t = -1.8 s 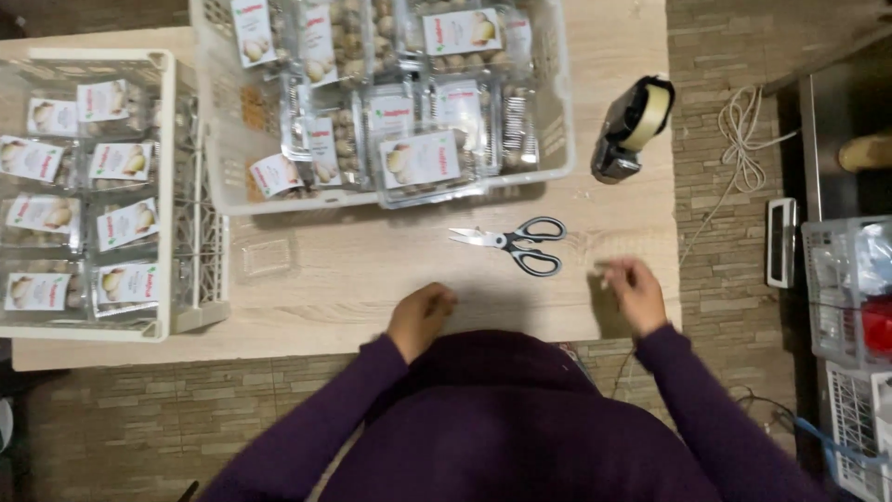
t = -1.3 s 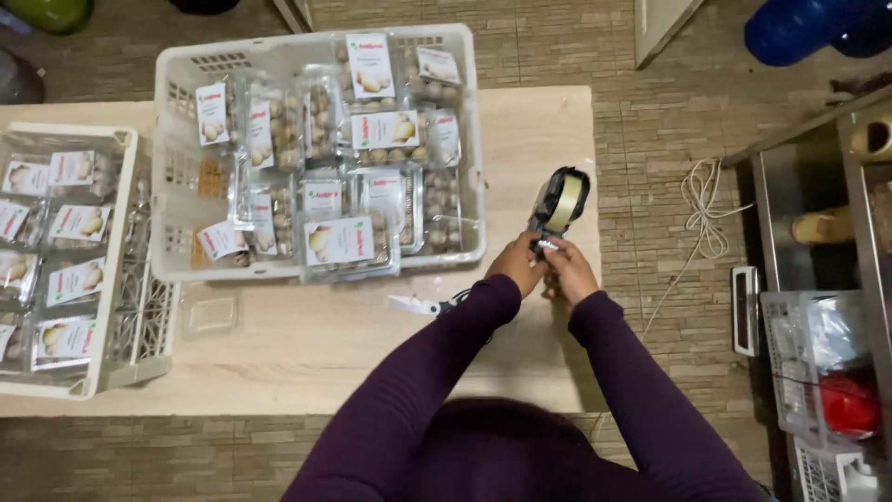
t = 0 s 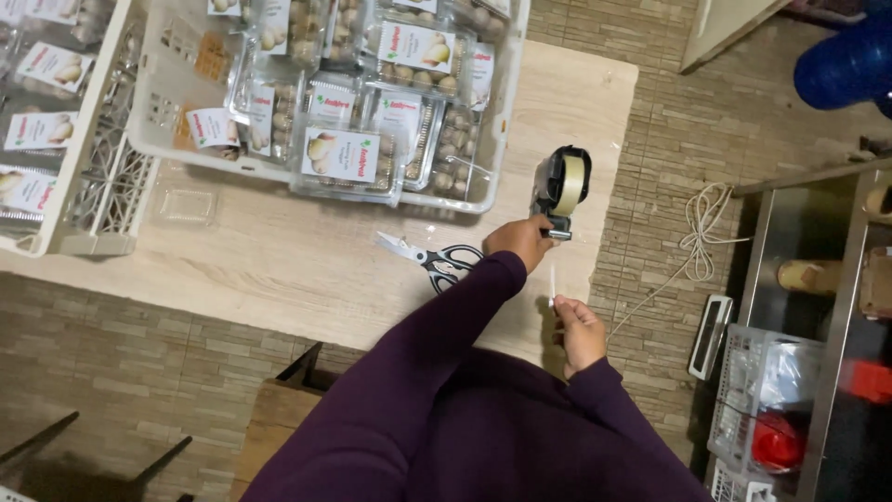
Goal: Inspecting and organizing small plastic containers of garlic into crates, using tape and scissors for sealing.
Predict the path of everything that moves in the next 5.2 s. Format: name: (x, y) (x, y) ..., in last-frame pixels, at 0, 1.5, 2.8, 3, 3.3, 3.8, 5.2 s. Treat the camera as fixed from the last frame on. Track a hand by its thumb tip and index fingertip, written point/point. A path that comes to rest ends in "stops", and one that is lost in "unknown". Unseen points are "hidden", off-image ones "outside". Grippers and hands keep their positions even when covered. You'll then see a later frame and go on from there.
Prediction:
strip of clear tape: (552, 280) (539, 284) (320, 270) (301, 254) (305, 237) (337, 218) (331, 243)
left hand: (548, 243)/(548, 229) (526, 264)/(527, 264) (286, 246)/(282, 246) (269, 233)/(265, 235) (273, 225)/(267, 226) (295, 210)/(295, 208) (300, 236)/(306, 229)
right hand: (559, 302)/(552, 307) (547, 290)/(547, 290) (352, 282)/(347, 282) (334, 272)/(329, 270) (336, 249)/(336, 244) (372, 237)/(392, 203) (364, 252)/(375, 222)

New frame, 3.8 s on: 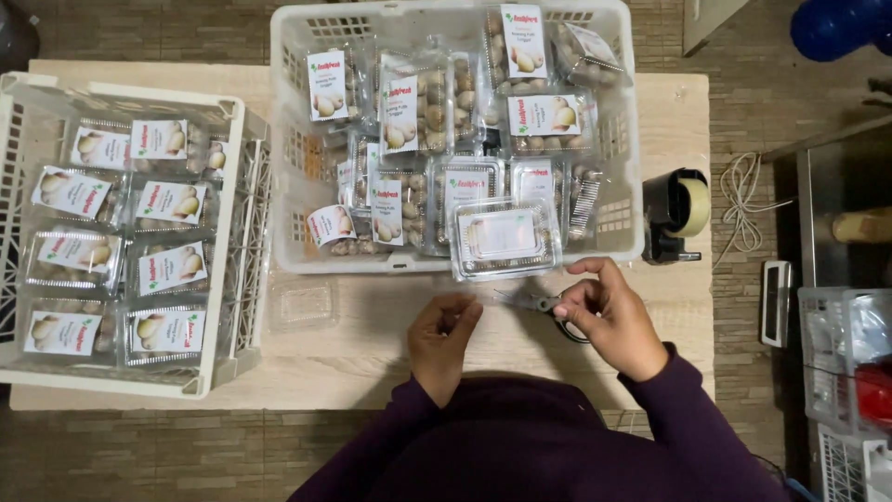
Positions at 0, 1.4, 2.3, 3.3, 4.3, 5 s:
strip of clear tape: (519, 301) (539, 332) (514, 285) (512, 281) (511, 275) (496, 277)
left hand: (478, 303)/(472, 299) (503, 331)/(499, 320) (472, 287)/(425, 249) (472, 285)/(428, 253) (472, 281)/(445, 258) (464, 279)/(438, 256)
right hand: (557, 312)/(570, 275) (582, 336)/(590, 305) (556, 284)/(568, 251) (554, 280)/(570, 247) (553, 273)/(567, 245) (531, 275)/(560, 241)

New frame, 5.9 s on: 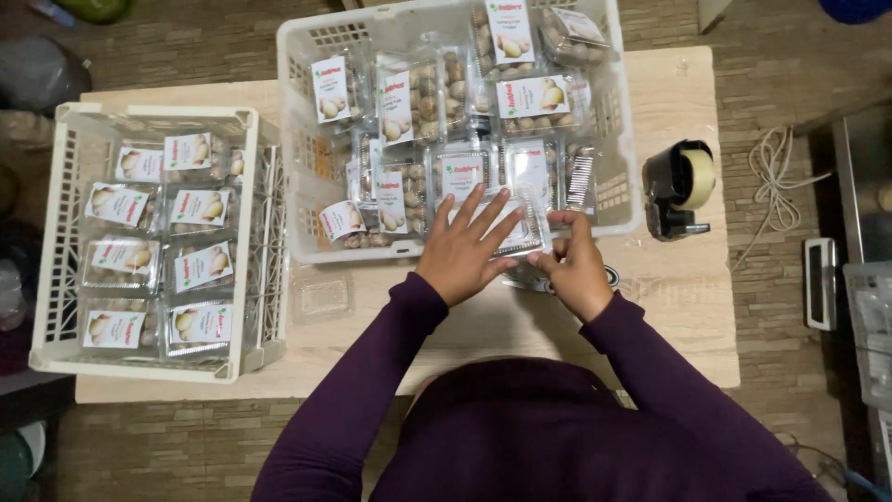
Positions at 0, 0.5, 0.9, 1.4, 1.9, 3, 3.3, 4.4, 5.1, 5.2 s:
clear labeled garlic container: (502, 227) (499, 231) (499, 231) (497, 232) (495, 231) (488, 259) (468, 282) (457, 331) (469, 335) (470, 334)
black and white scissors: (546, 282) (546, 282) (546, 282) (546, 282) (546, 282) (577, 306) (638, 346) (537, 356) (537, 343) (538, 343)
left hand: (517, 260)/(522, 210) (516, 271)/(518, 212) (515, 270)/(517, 212) (498, 266)/(511, 213) (475, 262)/(504, 219) (513, 255)/(476, 215) (460, 267)/(477, 262) (454, 327)/(429, 280) (473, 329)/(456, 290) (473, 328)/(455, 288)
right hand: (535, 258)/(555, 221) (555, 249)/(555, 241) (532, 253)/(531, 256) (528, 259)/(537, 260) (513, 259)/(524, 255) (587, 337)/(582, 297) (608, 383)/(614, 340) (551, 364)/(524, 315) (545, 352)/(528, 314) (546, 353)/(527, 314)

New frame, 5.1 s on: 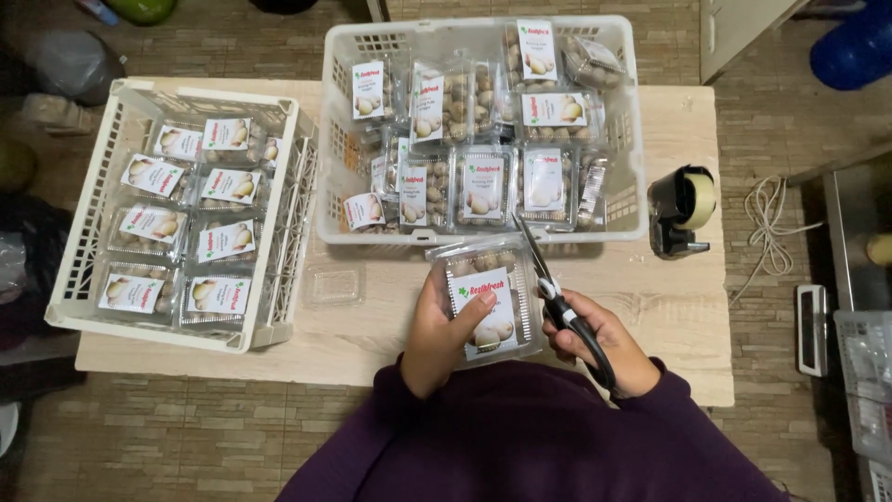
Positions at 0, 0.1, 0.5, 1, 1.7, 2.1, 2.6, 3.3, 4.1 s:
clear labeled garlic container: (486, 303) (487, 302) (490, 305) (485, 264) (481, 264) (481, 270) (494, 311) (494, 219) (443, 208)
black and white scissors: (556, 297) (556, 297) (557, 296) (555, 252) (555, 252) (556, 244) (571, 208) (615, 167) (548, 269)
left hand: (492, 294)/(476, 262) (492, 294)/(476, 261) (495, 298)/(478, 260) (487, 249)/(468, 220) (469, 251)/(464, 230) (478, 257)/(472, 234) (498, 296)/(514, 267) (425, 247)/(468, 196) (435, 209)/(430, 190)
right hand: (554, 330)/(539, 296) (555, 330)/(538, 296) (560, 326)/(538, 295) (561, 274)/(539, 258) (566, 270)/(542, 261) (567, 262)/(549, 261) (552, 251)/(551, 211) (562, 195)/(591, 171) (539, 301)/(531, 268)

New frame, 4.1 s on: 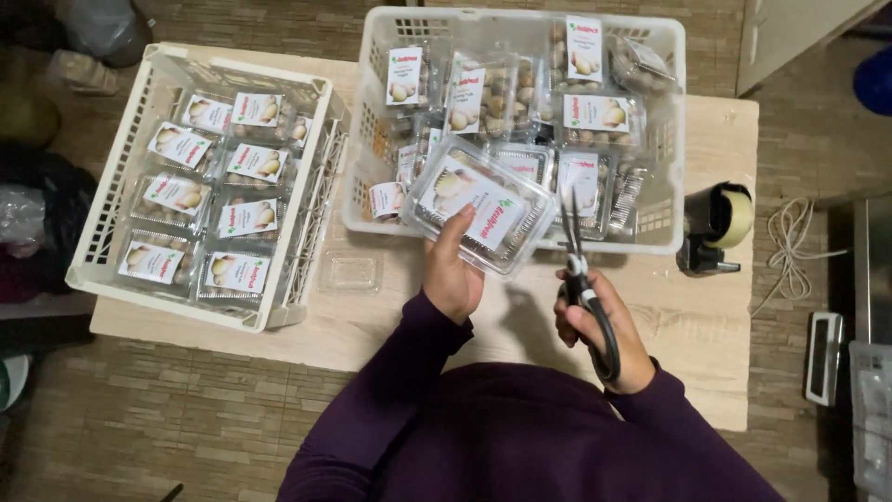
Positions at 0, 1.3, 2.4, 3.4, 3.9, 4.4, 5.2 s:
clear labeled garlic container: (478, 205) (489, 223) (488, 212) (501, 223) (534, 304) (541, 236) (549, 247)
black and white scissors: (580, 278) (579, 262) (577, 266) (614, 241) (620, 232) (662, 198) (689, 179)
left hand: (472, 206)/(464, 185) (482, 226)/(471, 199) (501, 226)/(486, 186) (412, 233)/(462, 184) (525, 309)/(542, 281) (485, 252)/(521, 225) (533, 272)/(520, 223)
right hand: (568, 309)/(561, 274) (571, 291)/(555, 267) (575, 295)/(555, 268) (591, 275)/(592, 240) (593, 256)/(597, 208) (601, 231)/(639, 198) (628, 212)/(664, 180)

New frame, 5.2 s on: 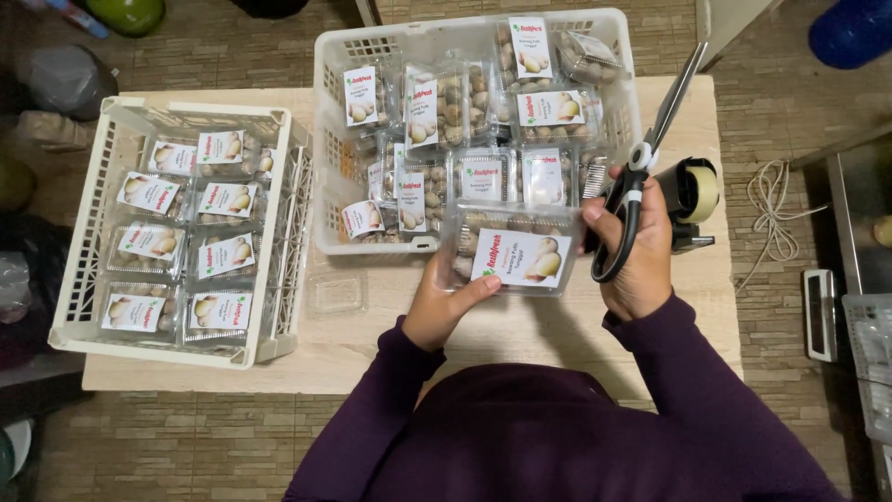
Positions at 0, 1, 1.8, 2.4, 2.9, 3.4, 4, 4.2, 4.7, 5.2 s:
clear labeled garlic container: (513, 251) (516, 290) (483, 264) (466, 247) (471, 251) (474, 252) (470, 255) (470, 257) (450, 240) (475, 301)
black and white scissors: (637, 167) (547, 214) (580, 220) (559, 258) (564, 257) (562, 259) (559, 264) (569, 260) (621, 305) hidden
left hand: (499, 278)/(482, 231) (506, 310)/(502, 272) (469, 275)/(463, 235) (449, 268)/(438, 238) (458, 276)/(437, 239) (464, 275)/(449, 238) (459, 270)/(447, 236) (459, 272)/(422, 220) (432, 262)/(393, 207) (446, 295)/(446, 243)
right hand: (584, 207)/(614, 171) (527, 252)/(541, 198) (561, 256)/(566, 215) (555, 297)/(543, 266) (559, 293)/(549, 269) (558, 292)/(548, 269) (555, 300)/(547, 276) (560, 291)/(551, 265) (628, 337)/(626, 297) (532, 268)/(519, 235)

